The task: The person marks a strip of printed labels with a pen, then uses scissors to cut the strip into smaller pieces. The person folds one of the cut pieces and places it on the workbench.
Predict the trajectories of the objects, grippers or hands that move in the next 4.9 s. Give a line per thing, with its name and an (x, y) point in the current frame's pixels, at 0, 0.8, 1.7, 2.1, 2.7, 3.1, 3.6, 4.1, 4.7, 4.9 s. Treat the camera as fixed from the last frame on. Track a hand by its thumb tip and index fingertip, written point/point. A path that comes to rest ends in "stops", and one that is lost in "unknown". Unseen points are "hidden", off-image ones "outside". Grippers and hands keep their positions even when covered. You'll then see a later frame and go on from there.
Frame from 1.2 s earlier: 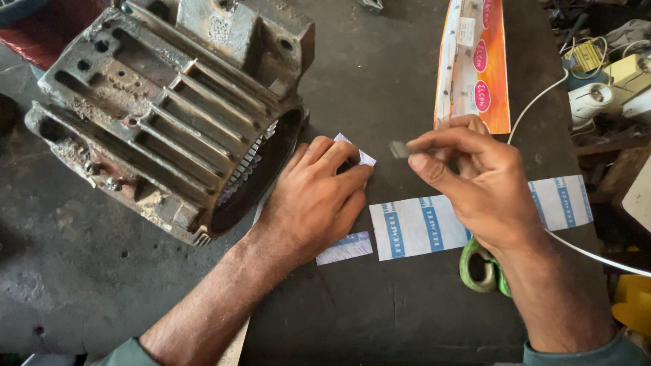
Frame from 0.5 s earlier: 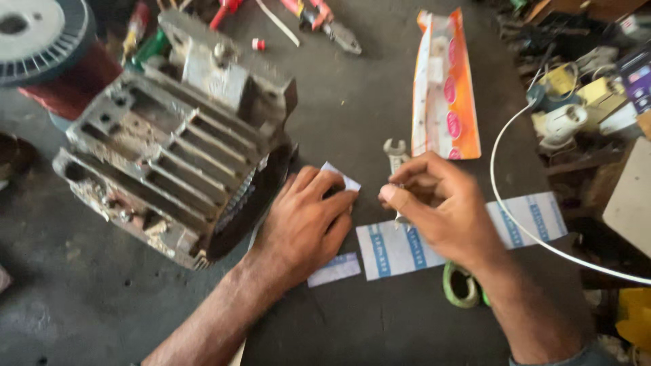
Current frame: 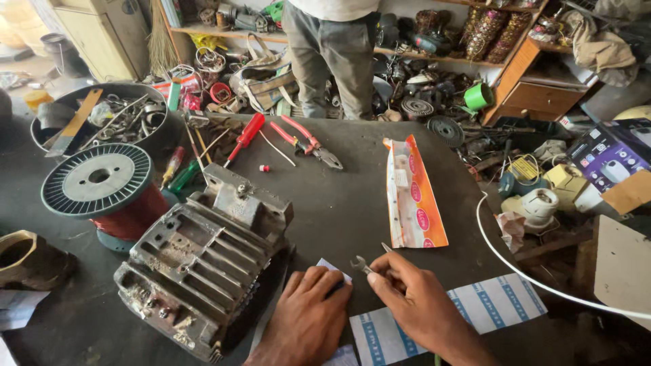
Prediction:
small silver open-end wrench: (376, 273) (374, 262) (378, 266) (385, 275) (398, 253) (396, 247) (391, 250) (384, 259) stops
small folded blue-and-white paper piece: (334, 271) (335, 244) (336, 250) (348, 249) (364, 248) (347, 245) (351, 249) (342, 247) stops
left hand: (342, 309)/(348, 283) (344, 291)/(342, 264) (341, 290)/(344, 258) (347, 277)/(354, 248) (363, 254)/(352, 238) (356, 260)/(355, 243) (353, 266)/(354, 261) (360, 289)/(350, 267) (356, 287)/(351, 275) (349, 276)/(352, 263)
right hand: (372, 278)/(375, 274) (364, 266)/(366, 258) (373, 270)/(372, 265) (377, 279)/(380, 278) (391, 254)/(391, 250) (392, 249)/(393, 244) (384, 253)/(384, 243) (371, 260)/(369, 250) stops

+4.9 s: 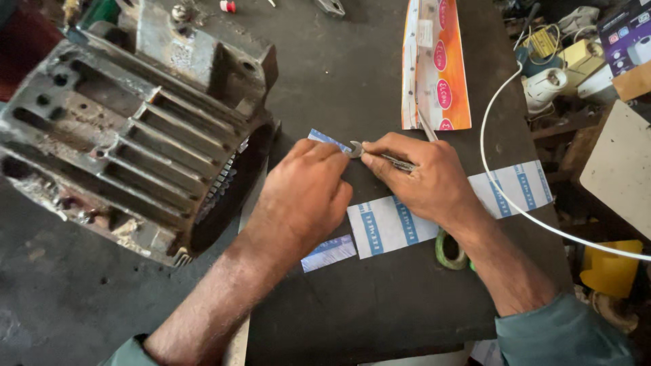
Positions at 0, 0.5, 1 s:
small silver open-end wrench: (384, 159) (383, 160) (384, 134)
small folded blue-and-white paper piece: (330, 142) (339, 153) (357, 156)
left hand: (341, 181)/(345, 163) (335, 159)/(345, 135) (345, 163)/(336, 155)
right hand: (366, 160)/(367, 148) (373, 158)/(372, 149) (361, 174)/(360, 149)

